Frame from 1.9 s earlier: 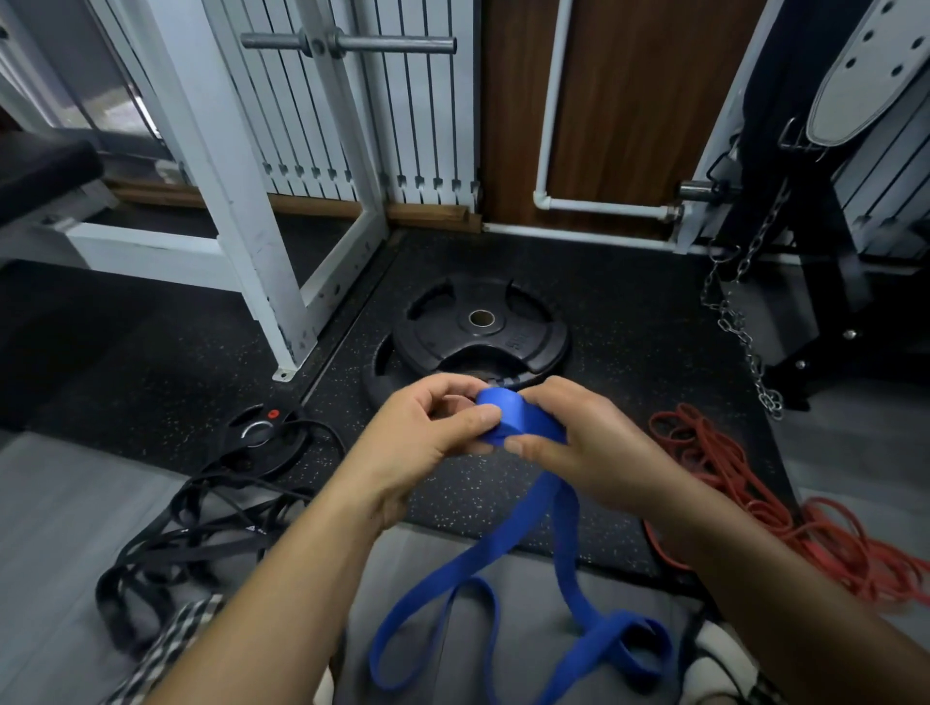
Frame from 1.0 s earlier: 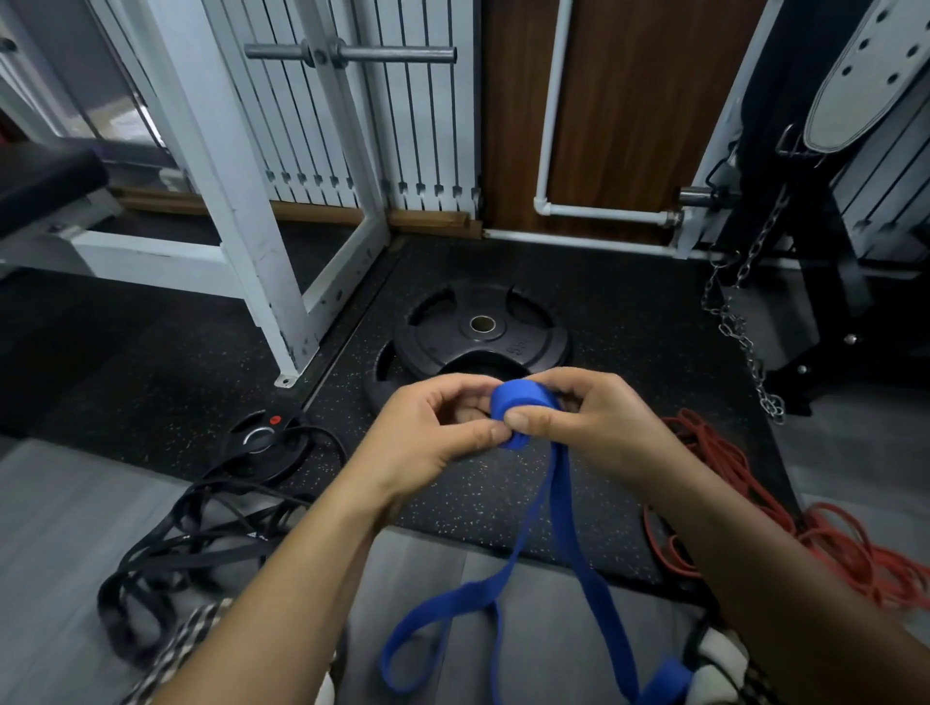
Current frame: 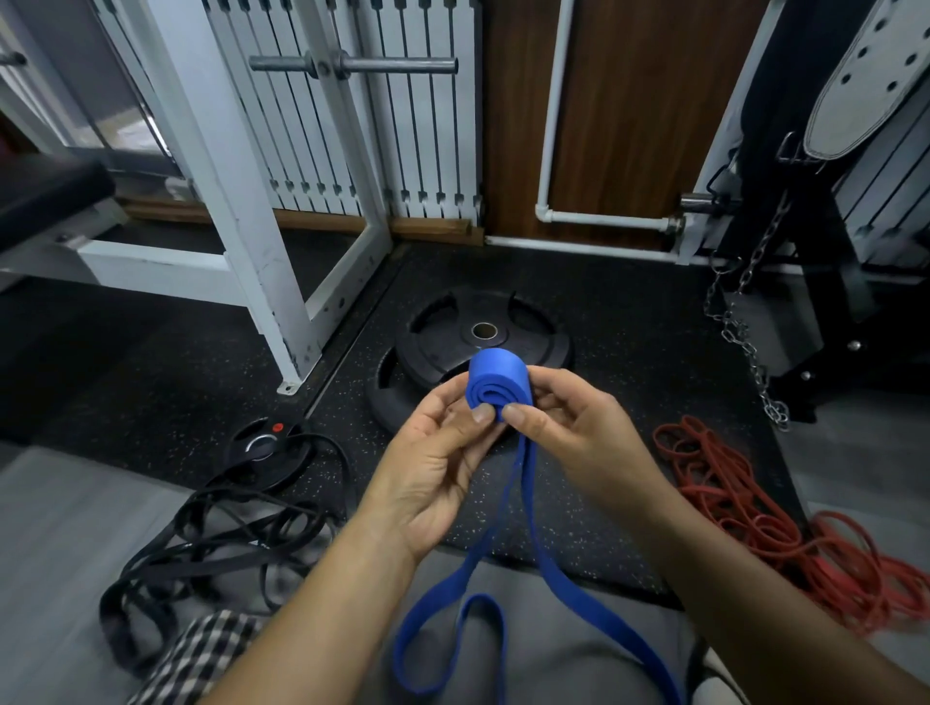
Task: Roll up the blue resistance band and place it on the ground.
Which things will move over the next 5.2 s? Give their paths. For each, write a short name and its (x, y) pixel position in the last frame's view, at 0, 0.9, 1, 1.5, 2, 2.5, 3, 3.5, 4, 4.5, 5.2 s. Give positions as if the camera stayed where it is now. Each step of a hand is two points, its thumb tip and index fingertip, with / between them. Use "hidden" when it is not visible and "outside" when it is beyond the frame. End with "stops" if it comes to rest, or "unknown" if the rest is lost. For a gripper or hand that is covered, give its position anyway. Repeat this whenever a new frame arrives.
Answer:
blue resistance band: (498, 382) (499, 362) (499, 360) (497, 378) (499, 430) (492, 380) (506, 429) (508, 390) (511, 405) (519, 422) (527, 422)
left hand: (492, 410)/(494, 369) (476, 380)/(489, 347) (475, 380)/(494, 351) (495, 412)/(488, 378) (489, 445)/(495, 407) (466, 392)/(467, 359) (490, 439)/(503, 398) (486, 402)/(493, 369) (496, 411)/(508, 385) (502, 414)/(509, 392) (509, 451)/(516, 388)
right hand: (498, 408)/(498, 372) (511, 403)/(498, 363) (512, 402)/(498, 356) (499, 399)/(494, 380) (499, 441)/(496, 423) (516, 398)/(503, 356) (500, 441)/(489, 400) (519, 406)/(506, 363) (521, 409)/(510, 378) (509, 429)/(506, 386) (517, 440)/(519, 403)

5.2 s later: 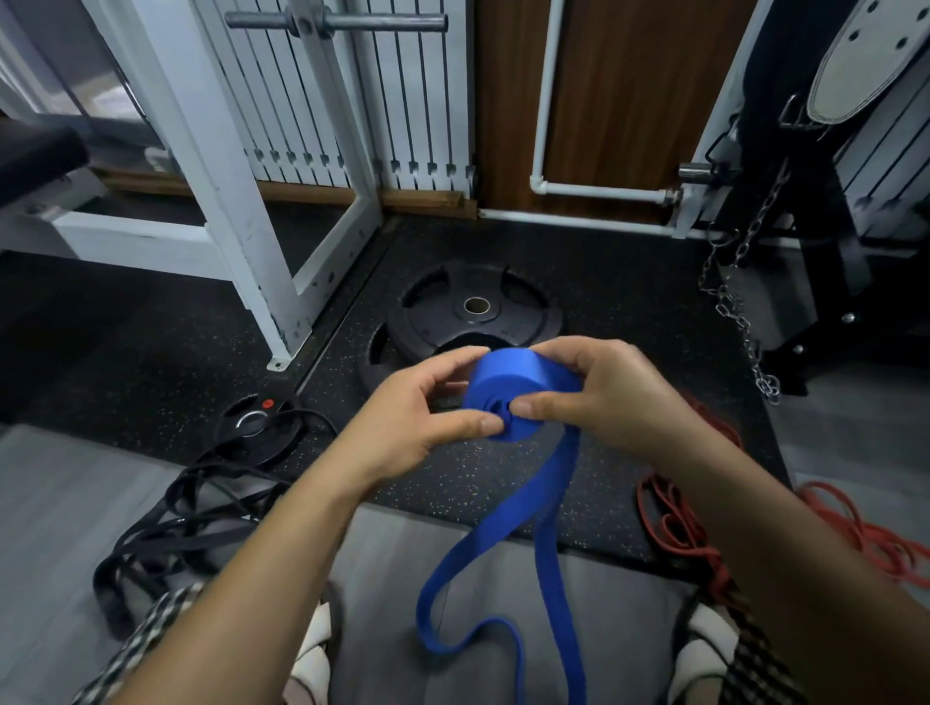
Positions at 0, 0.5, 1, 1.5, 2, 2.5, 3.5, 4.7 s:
blue resistance band: (514, 391) (488, 348) (485, 414) (482, 356) (498, 397) (484, 348) (498, 380) (397, 320)
left hand: (496, 422)/(503, 356) (477, 365)/(481, 333) (481, 411)/(493, 358) (457, 356)/(471, 327) (487, 404)/(495, 360) (459, 359)/(472, 329) (476, 388)/(476, 326) (376, 279)/(369, 253)
right hand: (504, 410)/(507, 372) (503, 375)/(493, 337) (487, 429)/(500, 411) (500, 370)/(490, 324) (493, 407)/(493, 361) (505, 368)/(487, 329) (503, 377)/(501, 347) (518, 475)/(518, 414)

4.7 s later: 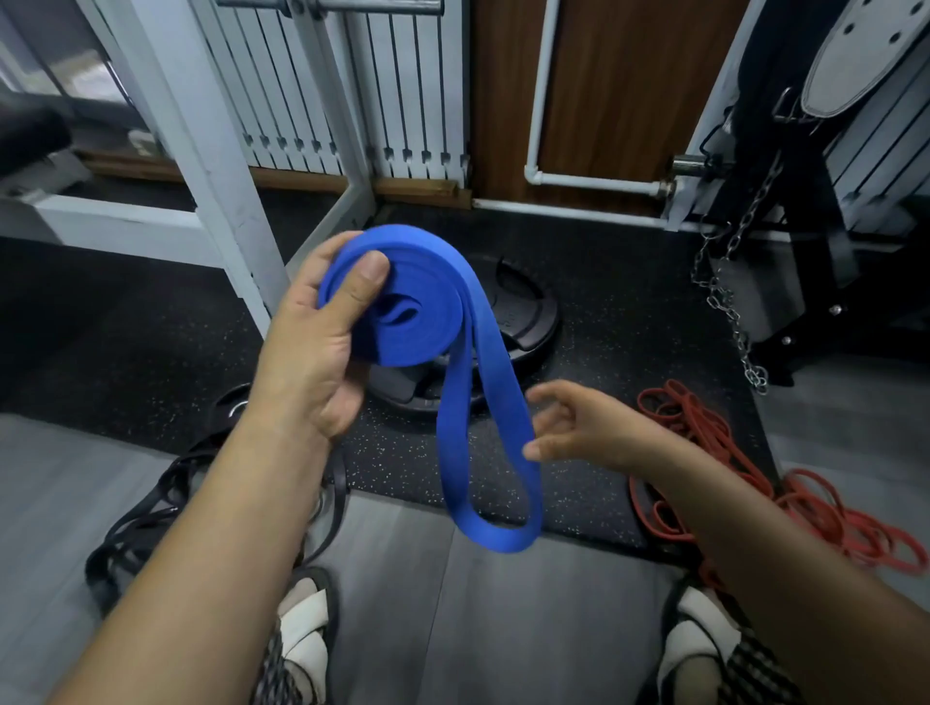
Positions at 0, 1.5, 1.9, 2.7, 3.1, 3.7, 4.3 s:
blue resistance band: (404, 302) (210, 304) (304, 304) (454, 365) (441, 339) (467, 323) (473, 369)
left hand: (384, 261)/(375, 235) (168, 252)/(166, 256) (284, 257)/(268, 245) (455, 328)/(451, 307) (419, 286)/(415, 288) (439, 280)/(455, 276) (483, 318)/(479, 316)
right hand: (519, 459)/(517, 400) (615, 420)/(621, 413) (643, 488)/(653, 468) (489, 368)/(473, 345) (478, 323)/(459, 313) (496, 314)/(477, 293) (491, 346)/(476, 311)

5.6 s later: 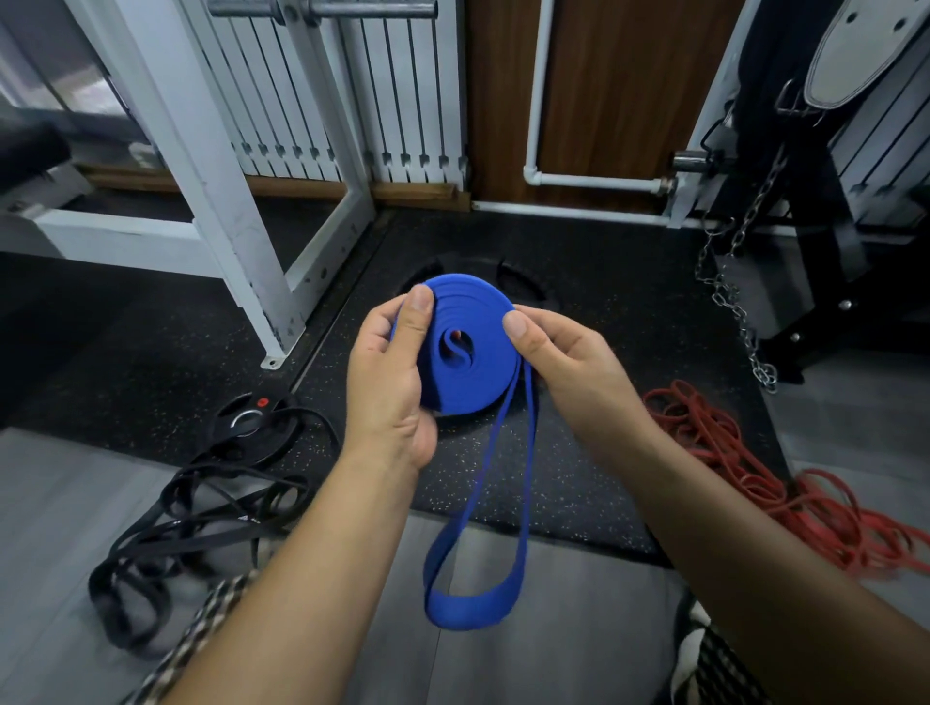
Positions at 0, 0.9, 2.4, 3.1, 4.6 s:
blue resistance band: (464, 347) (480, 411) (451, 390) (432, 354) (424, 353)
left hand: (423, 287)/(433, 295) (492, 336)/(492, 340) (450, 314)/(444, 327) (382, 298)/(411, 311) (373, 324)/(416, 331)
right hand: (501, 319)/(478, 310) (486, 374)/(477, 354) (486, 362)/(472, 360) (476, 360)/(451, 346) (494, 349)/(494, 351)

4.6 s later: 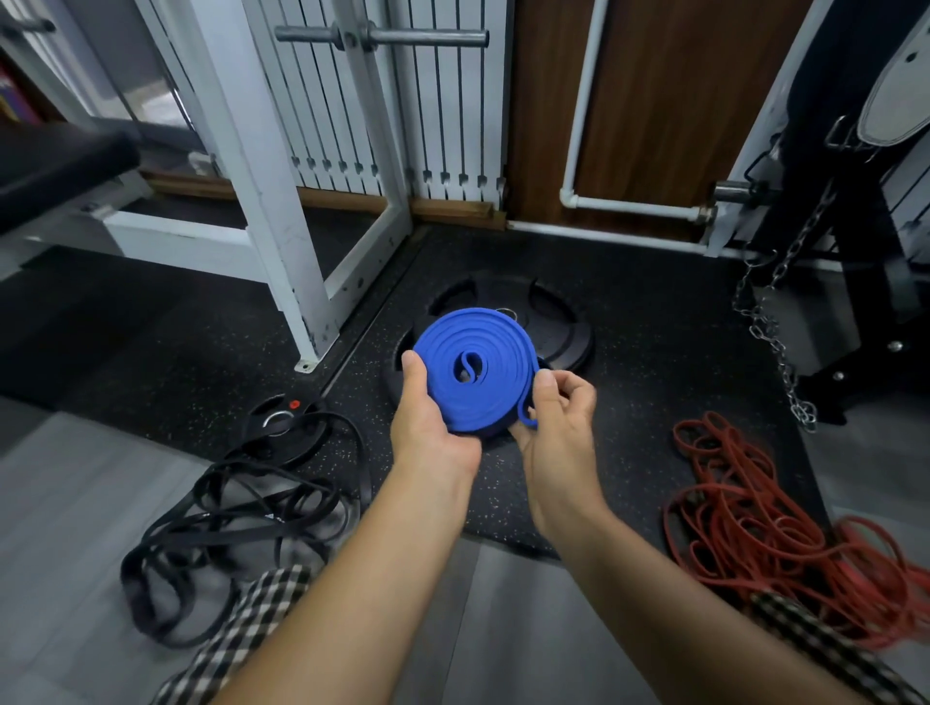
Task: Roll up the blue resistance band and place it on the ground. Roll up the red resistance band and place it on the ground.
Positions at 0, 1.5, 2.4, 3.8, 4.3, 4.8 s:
blue resistance band: (471, 369) (417, 546) (437, 567) stops
red resistance band: (763, 523) (763, 523) (763, 523) (758, 519) (690, 555) (644, 531)
left hand: (419, 337)/(458, 347) (427, 580)/(395, 581) (449, 579)/(441, 593) (502, 560)/(500, 564) (477, 599)/(445, 555) (622, 488)/(636, 475)
right hand: (535, 369)/(535, 371) (434, 551)/(441, 521) (515, 582)/(522, 571) (658, 473)/(667, 482) (589, 477)/(588, 487) (633, 482)/(636, 478)

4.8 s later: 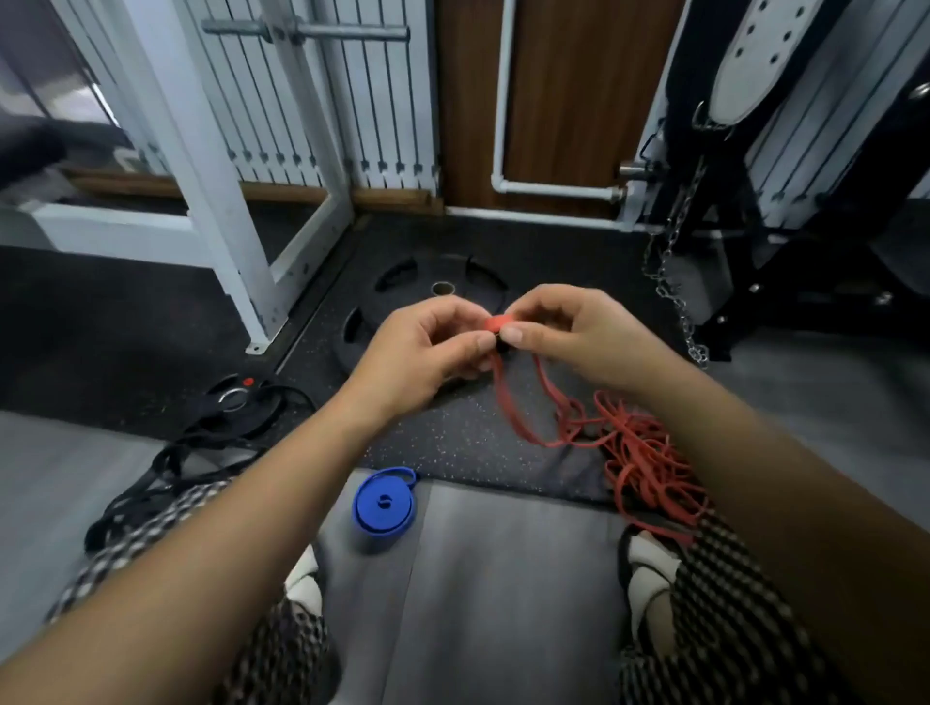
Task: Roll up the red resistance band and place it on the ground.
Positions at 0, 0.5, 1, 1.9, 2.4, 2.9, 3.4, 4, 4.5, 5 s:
red resistance band: (545, 422) (524, 411) (495, 362) (495, 361) (482, 345) (482, 341) (489, 363) (494, 342) (490, 346) (498, 374)
left hand: (490, 341)/(498, 331) (492, 346)/(504, 334) (464, 333)/(463, 327) (485, 361)/(491, 340) (475, 341)/(473, 327) (471, 333)/(472, 318) (477, 364)/(488, 337) (489, 346)/(494, 323) (475, 336)/(479, 318) (484, 366)/(494, 336)
right hand: (495, 333)/(495, 329) (499, 373)/(482, 353) (485, 356)/(475, 338) (478, 344)/(483, 327) (476, 340)/(474, 327) (478, 337)/(477, 325) (484, 352)/(481, 346) (490, 332)/(483, 320) (483, 342)/(481, 317) (492, 369)/(491, 362)

